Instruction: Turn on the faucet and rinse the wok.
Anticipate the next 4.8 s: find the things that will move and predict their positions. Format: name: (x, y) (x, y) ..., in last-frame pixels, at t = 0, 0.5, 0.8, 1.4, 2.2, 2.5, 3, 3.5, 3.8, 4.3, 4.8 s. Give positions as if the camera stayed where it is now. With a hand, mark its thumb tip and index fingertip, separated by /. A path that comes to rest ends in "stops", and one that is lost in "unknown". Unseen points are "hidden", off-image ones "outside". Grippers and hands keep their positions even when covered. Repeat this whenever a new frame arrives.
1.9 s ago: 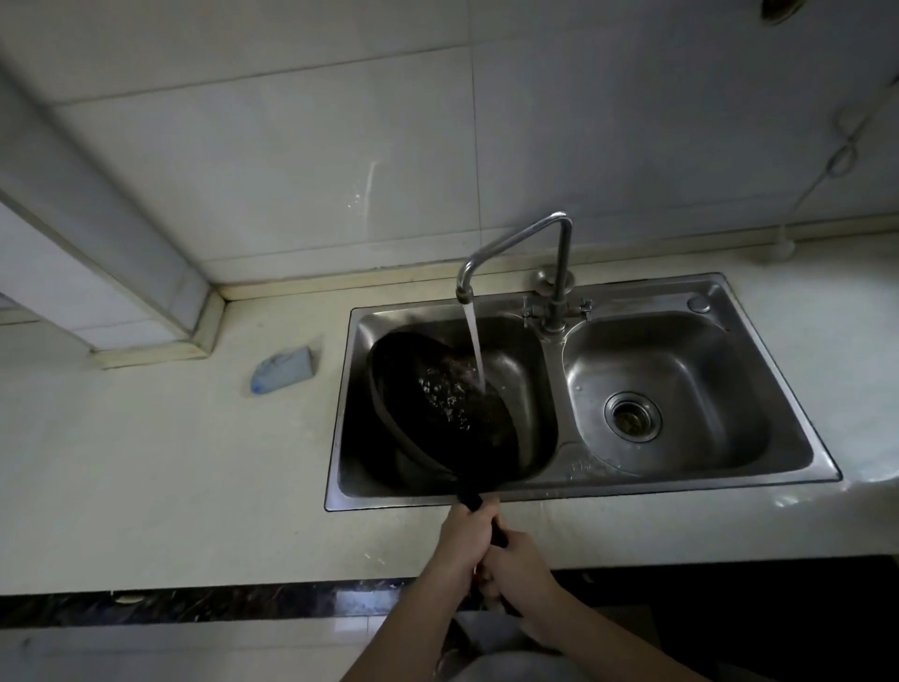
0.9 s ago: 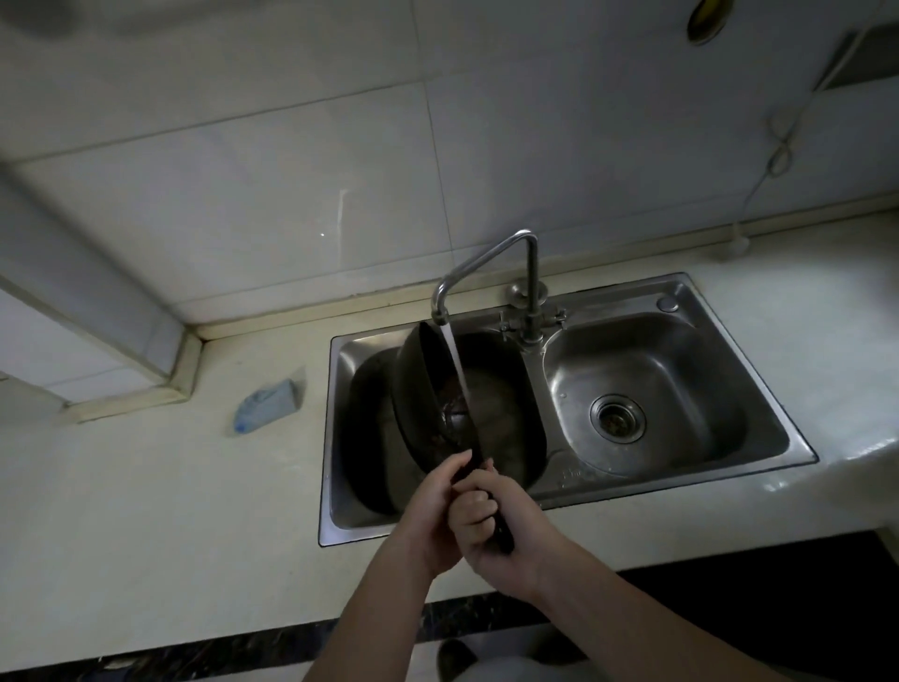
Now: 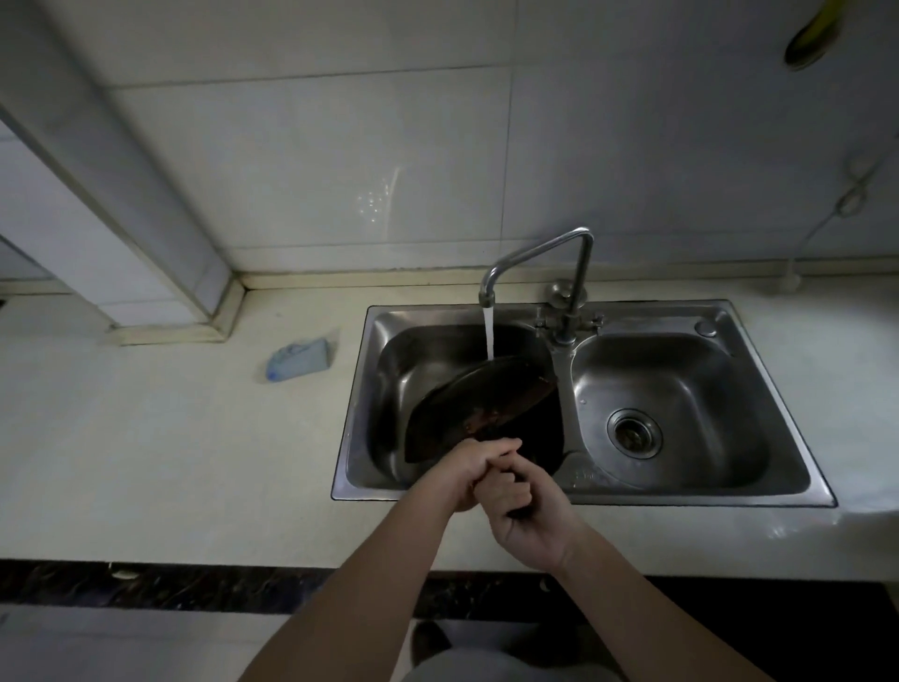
black wok with long handle: (478, 408) (461, 355) (427, 358) (452, 340) (514, 371) (500, 368) (468, 375) (466, 418) (466, 420) (523, 387) (466, 386)
left hand: (526, 445)/(517, 465) (489, 377)/(511, 387) (465, 342)/(477, 345) (507, 353)/(515, 364) (525, 429)/(524, 443) (496, 410)/(504, 430) (480, 402)/(502, 416) (503, 487)/(502, 513) (515, 486)/(512, 503) (515, 449)/(513, 468) (489, 445)/(491, 466)
right hand: (485, 457)/(489, 465) (479, 361)/(488, 361) (460, 328)/(470, 323) (493, 344)/(515, 351) (517, 412)/(524, 443) (481, 401)/(491, 420) (450, 401)/(449, 402) (468, 507)/(462, 510) (494, 501)/(486, 518) (504, 451)/(516, 484) (461, 455)/(463, 464)

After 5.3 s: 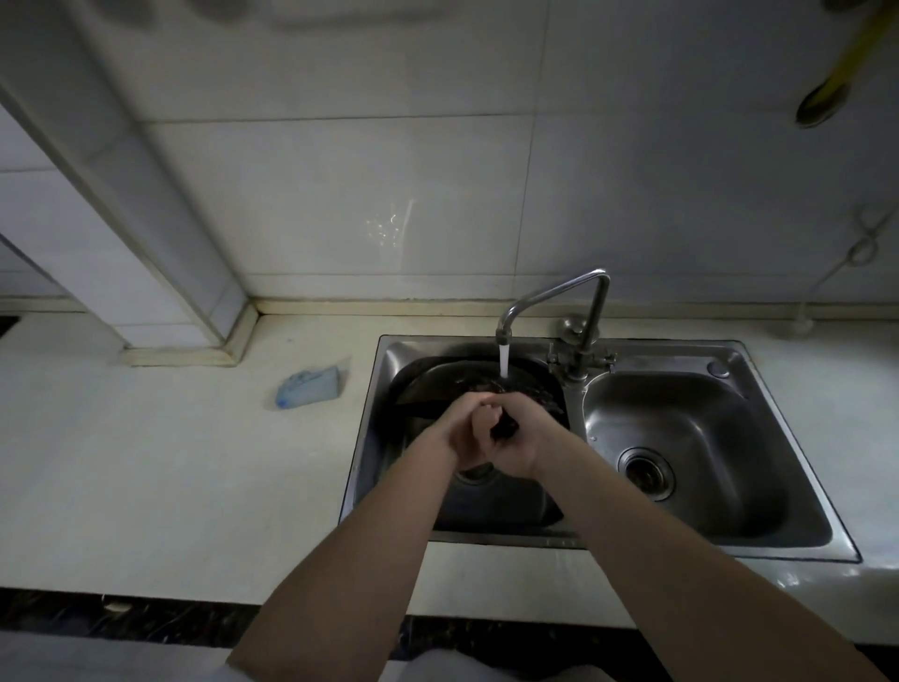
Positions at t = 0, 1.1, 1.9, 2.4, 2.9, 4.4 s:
black wok with long handle: (471, 388) (473, 441) (470, 458) (454, 432) (446, 459) (462, 452)
left hand: (500, 402)/(514, 419) (502, 500)/(505, 520) (506, 508)/(497, 540) (502, 477)/(497, 502) (510, 507)/(513, 521) (491, 528)/(487, 553)
right hand: (475, 400)/(473, 404) (487, 515)/(477, 532) (482, 536)/(471, 544) (471, 556)/(495, 526) (499, 532)/(506, 515) (476, 550)/(473, 571)

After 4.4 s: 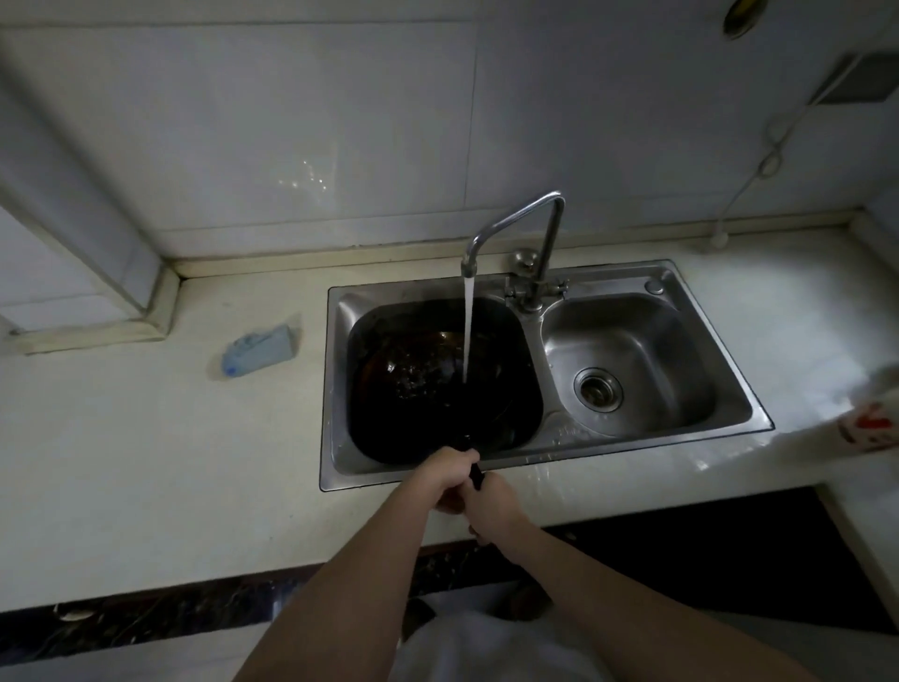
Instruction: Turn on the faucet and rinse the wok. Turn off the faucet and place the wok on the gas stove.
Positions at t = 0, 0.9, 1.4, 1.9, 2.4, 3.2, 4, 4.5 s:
left hand: (476, 456)/(474, 479) (560, 312)/(547, 321) (569, 186)/(539, 172) (556, 193)/(520, 220) (553, 195)/(519, 220) (549, 195)/(512, 222) (479, 255)/(461, 242) (455, 458)/(447, 462)
right hand: (466, 478)/(465, 497) (587, 303)/(583, 320) (567, 275)/(561, 303) (564, 279)/(554, 293) (568, 282)/(558, 285) (562, 268)/(563, 298) (526, 357)/(528, 375) (460, 488)/(474, 502)

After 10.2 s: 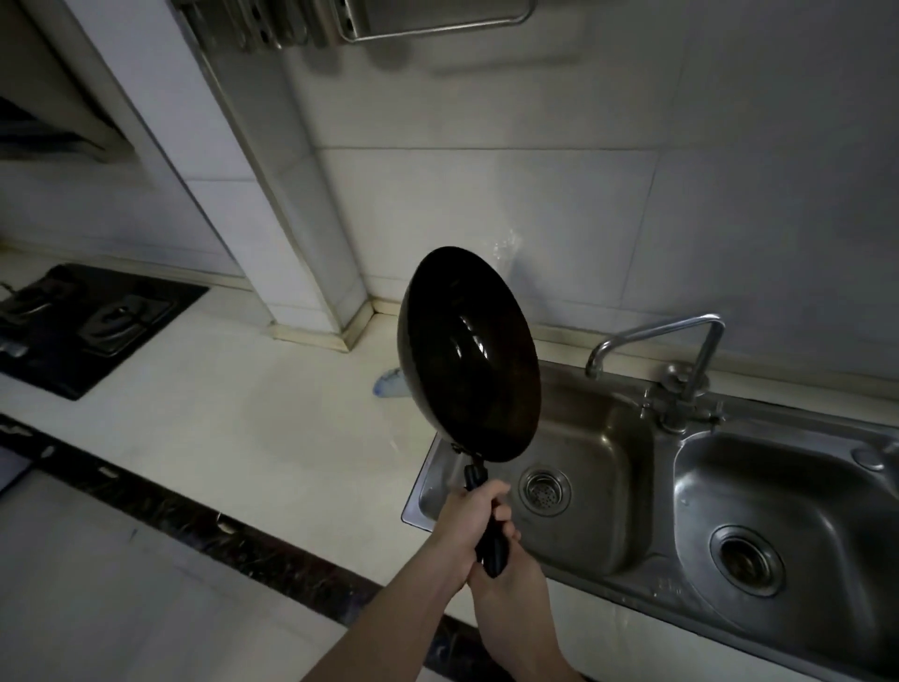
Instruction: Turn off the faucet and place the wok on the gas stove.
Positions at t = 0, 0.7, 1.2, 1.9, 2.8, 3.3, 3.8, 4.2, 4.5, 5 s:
black wok with long handle: (469, 353) (178, 398) (3, 415) outside outside outside (4, 269) (7, 277) stops
left hand: (503, 494)/(498, 505) (267, 498)/(246, 514) (119, 483)/(104, 504) outside outside outside (7, 337)/outside (4, 343)/outside (8, 339)/outside (10, 338)/outside
right hand: (468, 561)/(474, 545) (214, 616)/(240, 594) (73, 578)/(76, 584) outside outside outside outside outside outside outside

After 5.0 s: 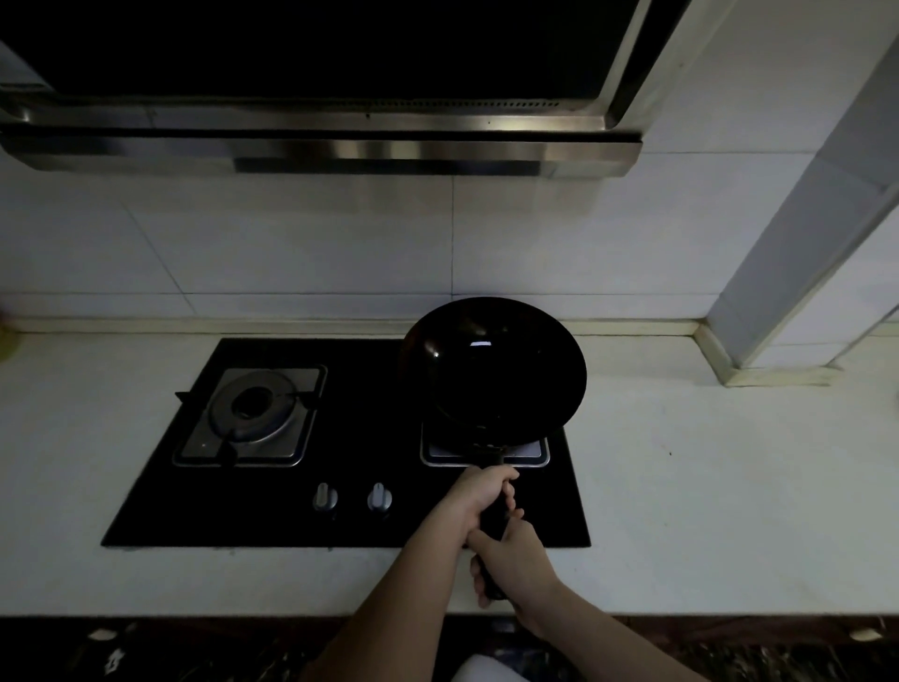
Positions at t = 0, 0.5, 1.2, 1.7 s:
black wok with long handle: (493, 373) (488, 373) (517, 395) (514, 406)
left hand: (518, 479)/(512, 489) (515, 478)/(509, 489) (496, 521)/(507, 549) (488, 533)/(498, 554)
right hand: (469, 544)/(474, 542) (472, 542)/(474, 542) (481, 614)/(481, 619) (503, 549)/(482, 581)

